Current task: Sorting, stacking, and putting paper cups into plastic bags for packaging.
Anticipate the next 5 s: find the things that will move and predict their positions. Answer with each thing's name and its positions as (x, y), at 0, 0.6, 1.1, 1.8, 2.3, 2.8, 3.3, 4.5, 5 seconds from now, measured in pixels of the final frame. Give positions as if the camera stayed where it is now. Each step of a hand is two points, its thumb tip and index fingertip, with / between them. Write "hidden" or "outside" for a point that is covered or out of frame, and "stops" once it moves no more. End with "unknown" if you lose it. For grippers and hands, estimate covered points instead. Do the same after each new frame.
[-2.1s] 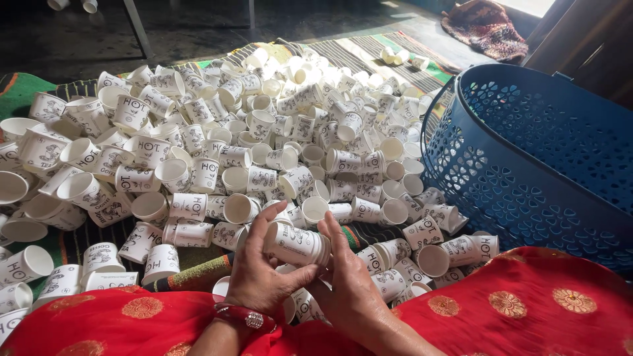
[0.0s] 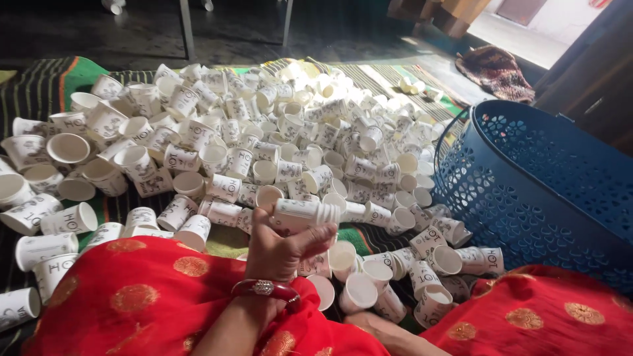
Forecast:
stack of nested paper cups: (305, 216) (293, 217) (291, 217) (313, 212) (325, 224) (335, 233) (338, 235) (341, 242) (344, 241)
white printed paper cup: (343, 258) (343, 258) (338, 254) (368, 243) (393, 223) (395, 218) (386, 230) (375, 223) (359, 231)
white printed paper cup: hidden hidden hidden (354, 246) (375, 228) (371, 255) stops
left hand: (332, 230)/(302, 206) (305, 221)/(286, 198) (290, 216)/(285, 210) (292, 207)/(298, 200) (308, 217)/(315, 207) (323, 225)/(328, 215) (327, 228)/(333, 219) (336, 232)/(341, 225) (336, 234)/(340, 224)
right hand: outside (336, 293)/(333, 281) (327, 292)/(327, 270) (357, 253)/(364, 234) (390, 231)/(389, 214) (395, 229)/(413, 193) (378, 231)/(397, 207) (375, 227)/(384, 221) (366, 233)/(369, 224)

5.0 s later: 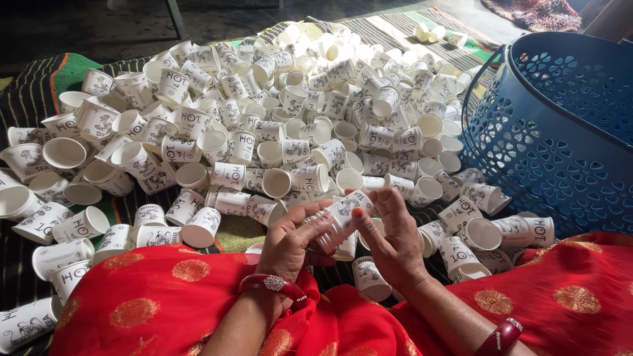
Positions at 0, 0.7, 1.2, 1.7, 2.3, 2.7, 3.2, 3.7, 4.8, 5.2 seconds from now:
stack of nested paper cups: (337, 222) (331, 213) (332, 213) (332, 213) (333, 213) (334, 216) (333, 220) (336, 217) (323, 214) (324, 210)
white printed paper cup: (371, 234) (371, 226) (371, 221) (362, 207) (387, 197) (388, 191) (369, 194) (351, 203) hidden hidden
left hand: (327, 215)/(332, 203) (314, 209)/(320, 200) (315, 210)/(321, 200) (316, 210)/(321, 200) (316, 208)/(323, 199) (319, 210)/(325, 202) (321, 212)/(326, 203) (320, 213)/(326, 204) (315, 208)/(313, 202) (316, 208)/(313, 202)
right hand: (360, 211)/(364, 200) (350, 229)/(365, 200) (360, 216)/(381, 205) (368, 207)/(375, 210) (386, 199)/(384, 196) (392, 191)/(387, 188) (374, 201)/(370, 191) (351, 218)/(354, 186) (335, 257)/(349, 205) (332, 240)/(361, 190)

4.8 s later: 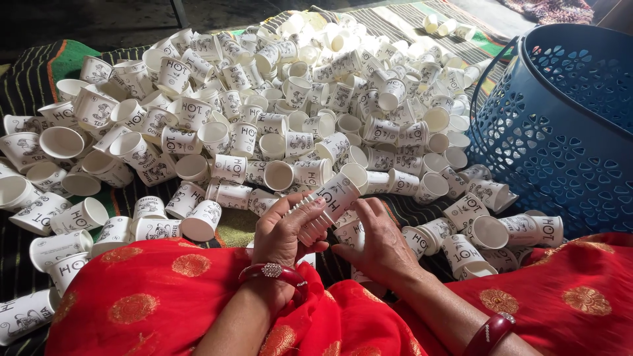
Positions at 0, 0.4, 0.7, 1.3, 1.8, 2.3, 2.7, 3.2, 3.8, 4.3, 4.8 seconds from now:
white printed paper cup: hidden (366, 200) (378, 189) (388, 187) (397, 183) (379, 186) (376, 188) (363, 195) (351, 200) hidden hidden
left hand: (318, 202)/(316, 196) (319, 202)/(315, 196) (318, 200)/(316, 194) (317, 200)/(314, 193) (319, 199)/(315, 194) (325, 206)/(322, 198) (327, 209)/(324, 200) (331, 212)/(326, 204) (328, 208)/(325, 201) (323, 202)/(318, 198) (323, 203)/(319, 197)
right hand: (337, 252)/(352, 199) (334, 234)/(365, 184) (344, 216)/(384, 172) (376, 185)/(388, 183) (411, 177)/(407, 177) (390, 184)/(390, 174) (387, 188)/(385, 176) (375, 195)/(373, 178) (353, 209)/(358, 187) (358, 204)/(365, 184) (335, 244)/(345, 203)

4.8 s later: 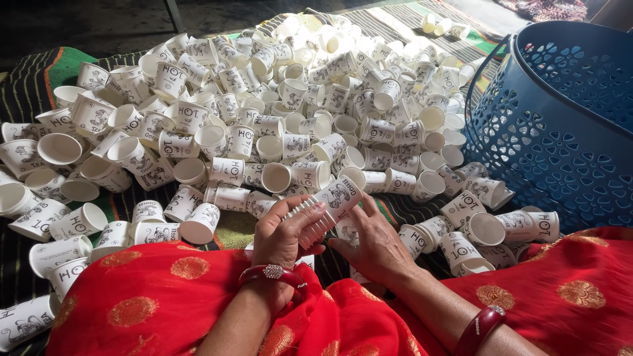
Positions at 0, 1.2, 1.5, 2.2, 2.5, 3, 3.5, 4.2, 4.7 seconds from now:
stack of nested paper cups: (326, 209) (324, 211) (328, 219) (354, 245) (354, 240) (353, 241) (352, 240) (346, 228) (337, 223)
white printed paper cup: (347, 230) (384, 186) (372, 194) (385, 240) (381, 232) (376, 232) (376, 232) (367, 218) (358, 212)
white printed paper cup: hidden (438, 229) (438, 229) (438, 229) (438, 229) (438, 229) (412, 234) (388, 191) (385, 180)
left hand: (319, 205)/(315, 199) (319, 206)/(315, 199) (329, 214)/(324, 205) (349, 241)/(352, 232) (346, 234)/(348, 225) (346, 235)/(346, 224) (344, 235)/(345, 225) (339, 224)/(338, 217) (333, 218)/(332, 209)
right hand: (332, 246)/(342, 204) (394, 181)/(391, 173) (383, 186)/(376, 172) (380, 229)/(376, 228) (407, 217)/(416, 204) (412, 229)/(418, 218) (416, 226)/(411, 221) (398, 202)/(409, 194) (391, 203)/(401, 204)

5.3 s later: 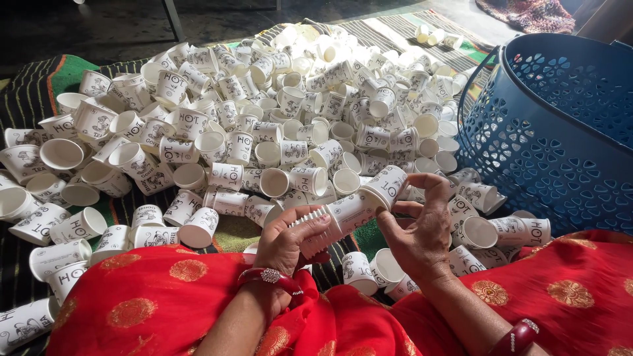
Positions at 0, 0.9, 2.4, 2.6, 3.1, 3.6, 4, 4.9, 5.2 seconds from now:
stack of nested paper cups: (334, 221) (329, 219) (321, 192) (322, 194) (323, 192) (329, 193) (334, 194) (333, 201) (339, 199)
white printed paper cup: (385, 187) (371, 192) (338, 174) (338, 176) (339, 175) (345, 177) (351, 179) hidden hidden
white printed paper cup: (358, 272) (358, 272) (354, 271) (348, 262) (366, 206) (378, 192) (389, 185) (365, 184) (357, 189)
left hand: (325, 219)/(324, 210) (318, 211)/(320, 205) (295, 191)/(303, 190) (296, 191)/(303, 191) (298, 192)/(304, 189) (305, 191)/(310, 189) (311, 193)/(315, 189) (317, 196)/(321, 189) (318, 195)/(323, 189)
right hand: (381, 211)/(409, 182) (360, 224)/(387, 176) (351, 295)/(341, 258) (348, 285)/(337, 254) (380, 183)/(369, 180) (397, 173)/(393, 166) (386, 178)/(389, 165) (370, 183)/(370, 162) (361, 190)/(359, 164)

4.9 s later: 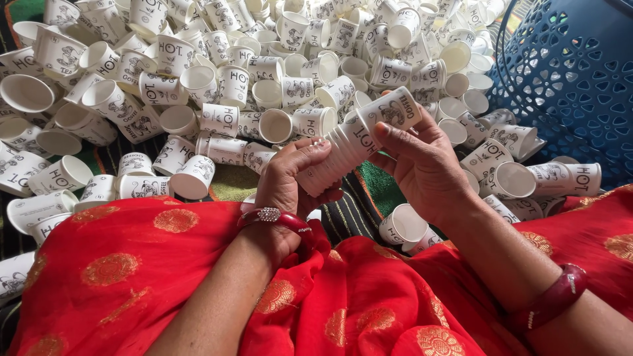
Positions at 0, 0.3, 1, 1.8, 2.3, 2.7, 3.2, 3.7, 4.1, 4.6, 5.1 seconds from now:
stack of nested paper cups: (341, 152) (349, 149) (383, 123) (380, 123) (377, 124) (375, 126) (370, 130) (367, 134) (368, 132) (358, 133) (351, 147)
white printed paper cup: (390, 113) (378, 120) hidden hidden hidden hidden hidden hidden hidden hidden hidden
white printed paper cup: (276, 126) (276, 126) (276, 126) (280, 127) (281, 128) (288, 117) (293, 121) (299, 126) (322, 118) (276, 104) (314, 113)
left hand: (323, 145)/(328, 139) (324, 145)/(330, 140) (357, 144)/(330, 130) (293, 136)/(286, 115) (305, 138)/(263, 107) (297, 129)/(292, 128) (310, 139)/(302, 129) (326, 127)/(288, 94) (305, 95)/(306, 92) (285, 84)/(258, 80) (329, 101)/(292, 100)
right hand: (386, 129)/(386, 105) (376, 138)/(372, 108) (400, 111)/(351, 117) (393, 109)/(367, 112) (389, 111)/(365, 115) (383, 114)/(365, 113) (380, 115)/(363, 116) (354, 134)/(362, 115) (354, 134)/(358, 117) (342, 145)/(357, 125) (328, 172)/(348, 143)

